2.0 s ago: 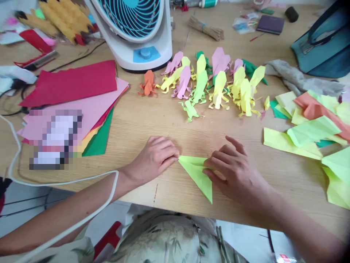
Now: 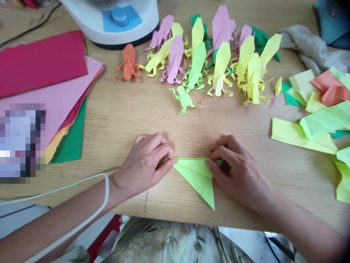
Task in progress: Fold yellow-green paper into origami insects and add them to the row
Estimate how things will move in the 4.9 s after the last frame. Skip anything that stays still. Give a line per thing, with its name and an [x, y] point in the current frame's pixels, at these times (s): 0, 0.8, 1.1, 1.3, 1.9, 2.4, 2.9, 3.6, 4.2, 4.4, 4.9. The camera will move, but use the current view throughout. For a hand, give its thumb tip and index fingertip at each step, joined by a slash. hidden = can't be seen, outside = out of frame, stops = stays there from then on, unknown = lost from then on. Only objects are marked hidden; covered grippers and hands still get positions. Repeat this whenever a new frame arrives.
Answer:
left hand: [173, 157]/[169, 160] [176, 162]/[171, 156] [168, 167]/[177, 161] [164, 176]/[179, 164] [162, 178]/[177, 161] [167, 176]/[176, 159] [166, 177]/[176, 160] [177, 183]/[182, 164] [184, 198]/[190, 167] [191, 206]/[191, 167] [190, 203]/[194, 169]

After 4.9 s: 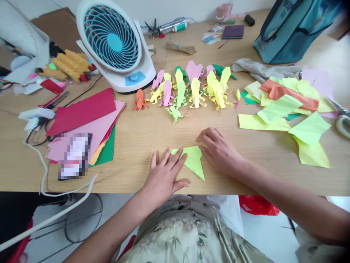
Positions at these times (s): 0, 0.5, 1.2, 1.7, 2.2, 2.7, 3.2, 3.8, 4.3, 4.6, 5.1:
left hand: [188, 182]/[187, 157] [181, 174]/[188, 156] [187, 175]/[188, 155] [187, 176]/[191, 156] [185, 174]/[192, 156] [184, 173]/[192, 156] [186, 172]/[186, 153] [200, 174]/[199, 152] [193, 174]/[189, 150] [195, 177]/[190, 151] [190, 177]/[186, 152]
right hand: [202, 148]/[198, 148] [188, 172]/[190, 155] [199, 173]/[200, 156] [188, 177]/[185, 156] [193, 176]/[190, 154] [213, 157]/[214, 137] [196, 169]/[196, 150] [197, 168]/[197, 149] [200, 164]/[199, 145] [194, 168]/[192, 150] [195, 168]/[193, 150]

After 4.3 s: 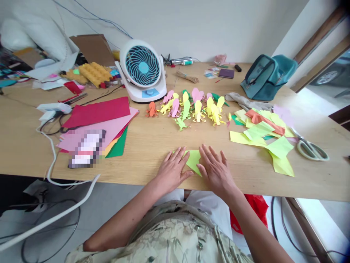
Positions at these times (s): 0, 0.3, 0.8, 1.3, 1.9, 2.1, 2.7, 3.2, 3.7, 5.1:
yellow-green folded paper triangle: [193, 159] [191, 160] [191, 159] [194, 159] [192, 155] [191, 155] [195, 152] [198, 152] [197, 144] [185, 140]
left hand: [194, 173]/[191, 153] [195, 174]/[192, 154] [191, 174]/[189, 155] [187, 172]/[183, 151] [179, 165]/[178, 146] [173, 161]/[177, 148] [190, 149]/[195, 139] [199, 156]/[200, 144] [192, 143]/[193, 133] [187, 137]/[186, 131]
right hand: [200, 164]/[199, 150] [195, 168]/[193, 154] [196, 168]/[195, 153] [208, 168]/[208, 154] [203, 171]/[198, 164] [203, 169]/[199, 165] [204, 167]/[198, 165] [203, 169]/[198, 164] [211, 166]/[210, 159] [200, 143]/[200, 137]

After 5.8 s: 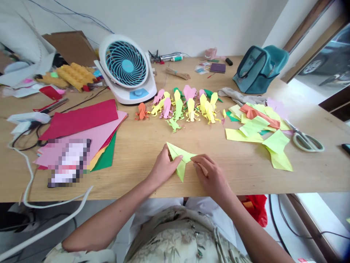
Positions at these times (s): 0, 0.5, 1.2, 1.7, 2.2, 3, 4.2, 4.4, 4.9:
left hand: [182, 157]/[178, 151] [180, 158]/[191, 149] [181, 158]/[186, 152] [183, 157]/[186, 152] [185, 157]/[187, 152] [185, 162]/[191, 156] [189, 176]/[194, 159] [189, 176]/[193, 158] [192, 175]/[191, 155]
right hand: [197, 164]/[191, 163] [196, 168]/[191, 166] [195, 165]/[189, 158] [196, 165]/[192, 165] [196, 171]/[193, 171] [196, 169]/[195, 172] [308, 150]/[302, 147] [216, 143]/[214, 131] [192, 169]/[191, 153]

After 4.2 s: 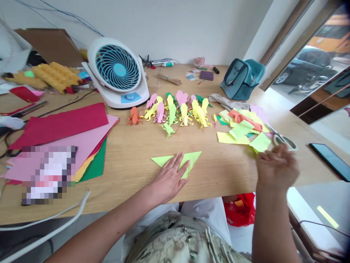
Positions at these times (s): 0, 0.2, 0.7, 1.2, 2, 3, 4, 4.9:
yellow-green folded paper triangle: [181, 162] [180, 163] [180, 165] [180, 164] [178, 165] [181, 163] [179, 164] [173, 167]
left hand: [185, 180]/[189, 163] [185, 180]/[188, 162] [188, 179]/[186, 159] [184, 175]/[184, 158] [172, 178]/[171, 159] [185, 173]/[186, 155] [186, 177]/[188, 158] [177, 169]/[180, 153]
right hand: [286, 150]/[281, 147] [210, 147]/[207, 136] [188, 174]/[187, 157] [190, 170]/[190, 154] [182, 182]/[183, 162] [194, 179]/[191, 165] [193, 168]/[194, 155] [190, 160]/[193, 158]

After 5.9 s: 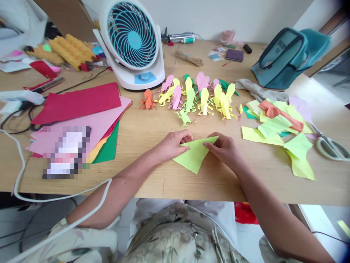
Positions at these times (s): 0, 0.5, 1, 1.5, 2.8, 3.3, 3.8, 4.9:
right hand: [203, 143]/[207, 143] [203, 145]/[205, 142] [206, 142]/[207, 141] [207, 142]/[207, 141] [209, 143]/[218, 127] [203, 153]/[199, 148] [203, 149]/[202, 144] [205, 150]/[197, 146]

